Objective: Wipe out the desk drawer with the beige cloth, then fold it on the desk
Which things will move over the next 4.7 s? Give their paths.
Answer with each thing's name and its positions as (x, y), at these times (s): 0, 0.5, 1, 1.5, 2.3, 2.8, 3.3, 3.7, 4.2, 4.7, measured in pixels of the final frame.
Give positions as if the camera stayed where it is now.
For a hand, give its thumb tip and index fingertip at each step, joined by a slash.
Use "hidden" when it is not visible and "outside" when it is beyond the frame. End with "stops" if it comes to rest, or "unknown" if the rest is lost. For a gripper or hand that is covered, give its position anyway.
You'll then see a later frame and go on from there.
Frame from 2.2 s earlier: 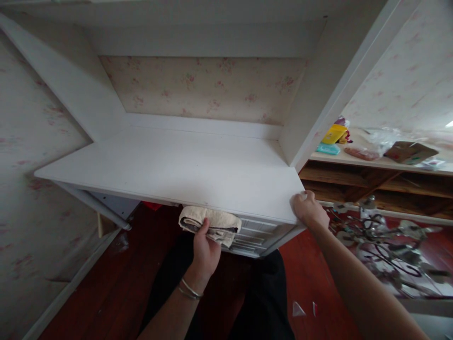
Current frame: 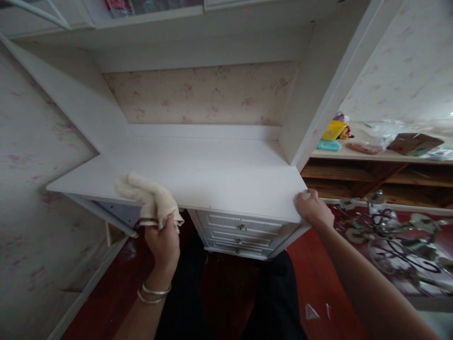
beige patterned cloth: (151, 199) (213, 178) stops
left hand: (171, 211)/(159, 202) (212, 191)/(222, 178) (184, 180)/(186, 173) (178, 183)/(176, 178) (178, 184)/(176, 179) (174, 184)/(176, 178) (174, 183)/(176, 179) (174, 184)/(176, 179) (194, 204)/(199, 203) (246, 233)/(248, 230)

